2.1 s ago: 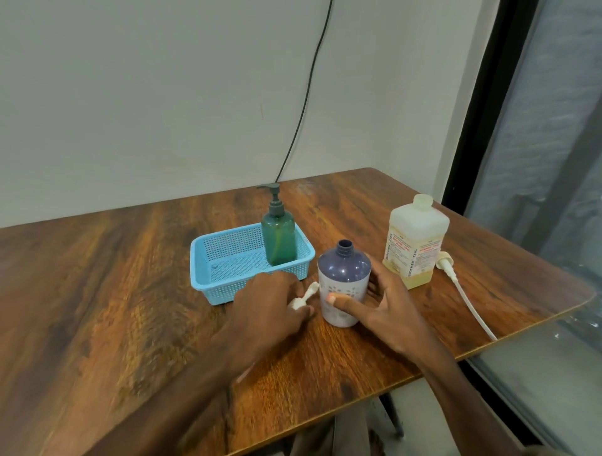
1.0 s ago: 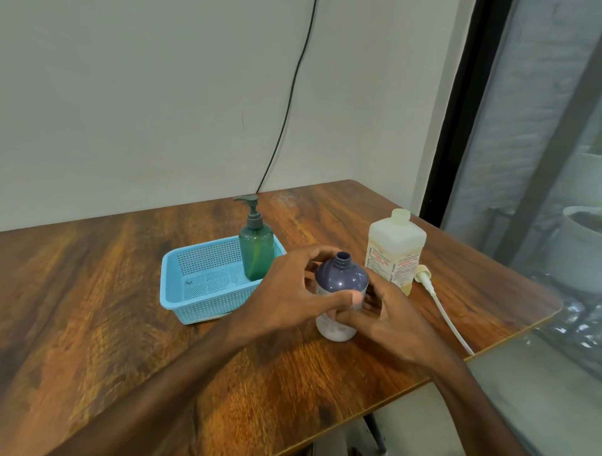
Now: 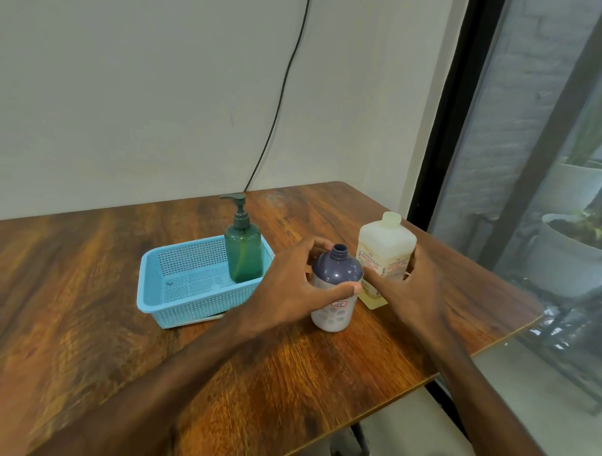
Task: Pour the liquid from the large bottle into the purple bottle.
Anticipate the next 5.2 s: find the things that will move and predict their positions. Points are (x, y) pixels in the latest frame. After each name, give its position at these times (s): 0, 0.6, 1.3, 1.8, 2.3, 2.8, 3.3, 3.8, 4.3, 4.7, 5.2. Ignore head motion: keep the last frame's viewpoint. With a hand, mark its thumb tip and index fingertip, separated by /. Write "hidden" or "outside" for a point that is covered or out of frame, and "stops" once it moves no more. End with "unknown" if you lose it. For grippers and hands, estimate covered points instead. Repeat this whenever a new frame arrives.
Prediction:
purple bottle with white patterned sleeve: (335, 287) (328, 294) stops
large translucent white bottle: (385, 260) (399, 270) (411, 261) (411, 263) (406, 257) (411, 252) (411, 249) (413, 246) stops
left hand: (358, 286)/(336, 244) (351, 303)/(336, 244) (350, 305)/(346, 254) (351, 308)/(349, 252) (348, 304)/(346, 253) (353, 306)/(351, 254) stops
right hand: (356, 269)/(398, 244) (381, 296)/(406, 243) (405, 288)/(417, 243) (406, 292)/(411, 238) (403, 285)/(408, 229) (408, 283)/(404, 225) (409, 277)/(399, 217) (408, 272)/(395, 212) (409, 271)/(395, 211) (408, 269)/(393, 210) (409, 269)/(390, 209)

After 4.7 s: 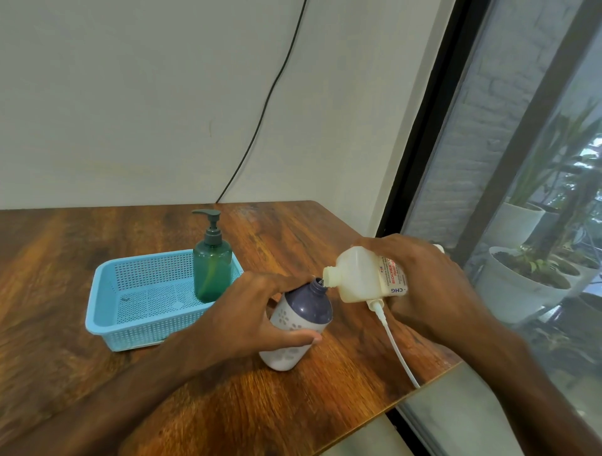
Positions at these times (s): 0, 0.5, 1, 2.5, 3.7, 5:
right hand: (376, 298)/(365, 240) (377, 298)/(362, 239) (376, 297)/(359, 237) (372, 295)/(357, 236) (369, 291)/(355, 234) (368, 292)/(352, 234)

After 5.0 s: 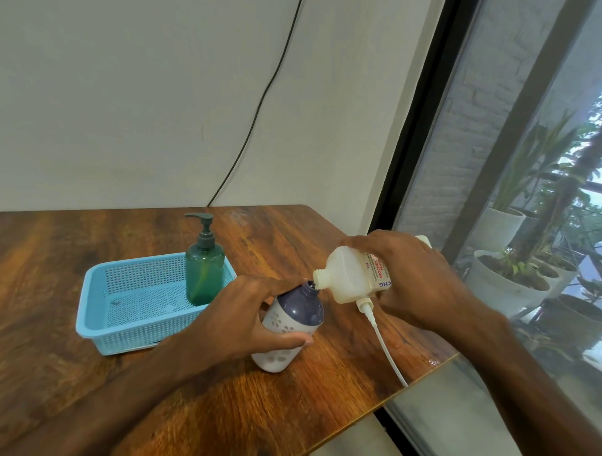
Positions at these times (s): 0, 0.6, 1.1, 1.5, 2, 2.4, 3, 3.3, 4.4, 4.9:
large translucent white bottle: (372, 270) (371, 268) (371, 268) (371, 267) (370, 267) (369, 266) (369, 265) (369, 264) (369, 260) (371, 257)
right hand: (359, 293)/(343, 237) (356, 289)/(341, 236) (355, 291)/(340, 236) (357, 292)/(340, 236) (357, 293)/(339, 237) (355, 292)/(337, 237) (357, 290)/(336, 235) (356, 289)/(336, 235) (355, 287)/(330, 236) (355, 279)/(327, 233)

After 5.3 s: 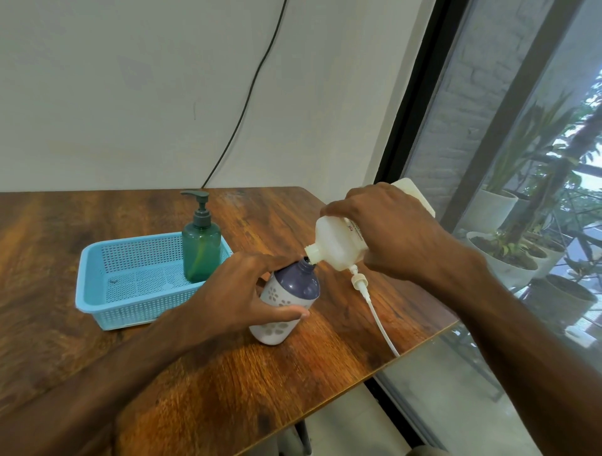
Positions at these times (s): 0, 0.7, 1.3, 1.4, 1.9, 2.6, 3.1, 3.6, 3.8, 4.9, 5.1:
large translucent white bottle: (367, 228) (363, 220) (364, 216) (364, 216) (364, 213) (361, 209) (355, 206) (349, 202) (347, 200) (336, 196) (336, 196)
right hand: (347, 251)/(320, 208) (343, 243)/(314, 204) (337, 237)/(310, 202) (336, 237)/(310, 202) (334, 231)/(309, 199) (329, 221)/(303, 199) (322, 214)/(294, 197) (323, 214)/(298, 205) (318, 217)/(294, 203) (311, 211)/(294, 198) (313, 216)/(292, 201)

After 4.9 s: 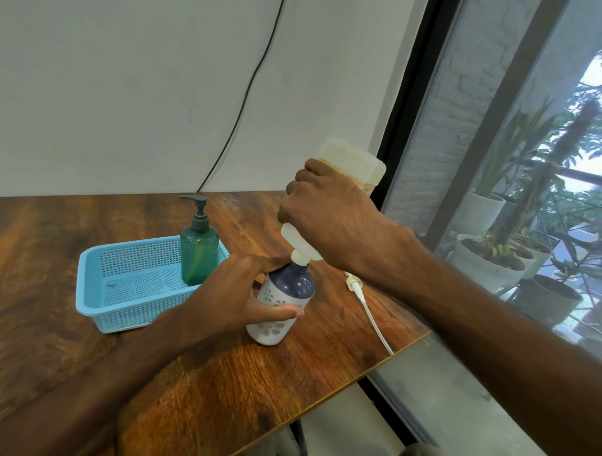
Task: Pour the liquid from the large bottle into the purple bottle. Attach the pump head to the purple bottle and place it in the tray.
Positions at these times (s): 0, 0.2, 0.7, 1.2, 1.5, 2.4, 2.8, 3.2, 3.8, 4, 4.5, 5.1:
large translucent white bottle: (332, 200) (332, 200) (347, 252) (319, 256) (318, 260) (319, 255) stops
white pump head with short straight tube: hidden hidden hidden hidden hidden (204, 317) (230, 314) (240, 298) (275, 269) (291, 266) (326, 181) (284, 235)
left hand: (305, 311)/(304, 262) (304, 312)/(303, 261) (300, 314)/(299, 258) (292, 319)/(281, 266) (295, 318)/(283, 265) (231, 308)/(233, 291) (231, 305)/(237, 286) (241, 296)/(244, 285) (296, 250)/(293, 219) (300, 234)/(291, 209) (288, 251)/(289, 230) (286, 287)/(284, 243)
right hand: (307, 214)/(290, 202) (309, 219)/(289, 205) (340, 274)/(329, 223) (305, 265)/(335, 232) (302, 269)/(334, 244) (290, 328)/(297, 312) (286, 333)/(290, 323) (298, 318)/(300, 309) (297, 264)/(302, 246) (296, 252)/(298, 233) (335, 165)/(337, 150) (282, 237)/(287, 223)

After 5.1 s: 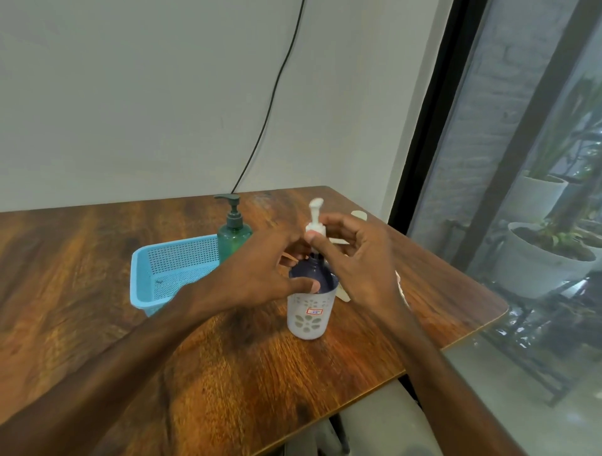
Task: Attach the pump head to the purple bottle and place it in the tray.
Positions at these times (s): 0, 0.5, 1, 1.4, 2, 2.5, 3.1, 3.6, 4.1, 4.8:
purple bottle with white patterned sleeve: (311, 297) (312, 297) (313, 299) (315, 300) (313, 299) (313, 299) (314, 299) (314, 298) (312, 298) (189, 237)
white pump head with short straight tube: (316, 228) (318, 252) (319, 252) (319, 255) (318, 256) (317, 253) (321, 252) (318, 252) (316, 255) (179, 185)
left hand: (320, 281)/(316, 237) (318, 277)/(319, 236) (331, 266)/(325, 245) (340, 271)/(340, 234) (314, 265)/(318, 233) (330, 263)/(324, 238) (335, 261)/(334, 261) (324, 263)/(330, 254) (327, 306)/(306, 256) (212, 239)/(181, 213)
right hand: (314, 231)/(318, 216) (304, 281)/(325, 244) (301, 290)/(318, 251) (305, 290)/(315, 253) (301, 292)/(316, 252) (302, 291)/(315, 256) (301, 293)/(319, 249) (302, 293)/(317, 251) (300, 321)/(317, 280) (265, 288)/(271, 266)

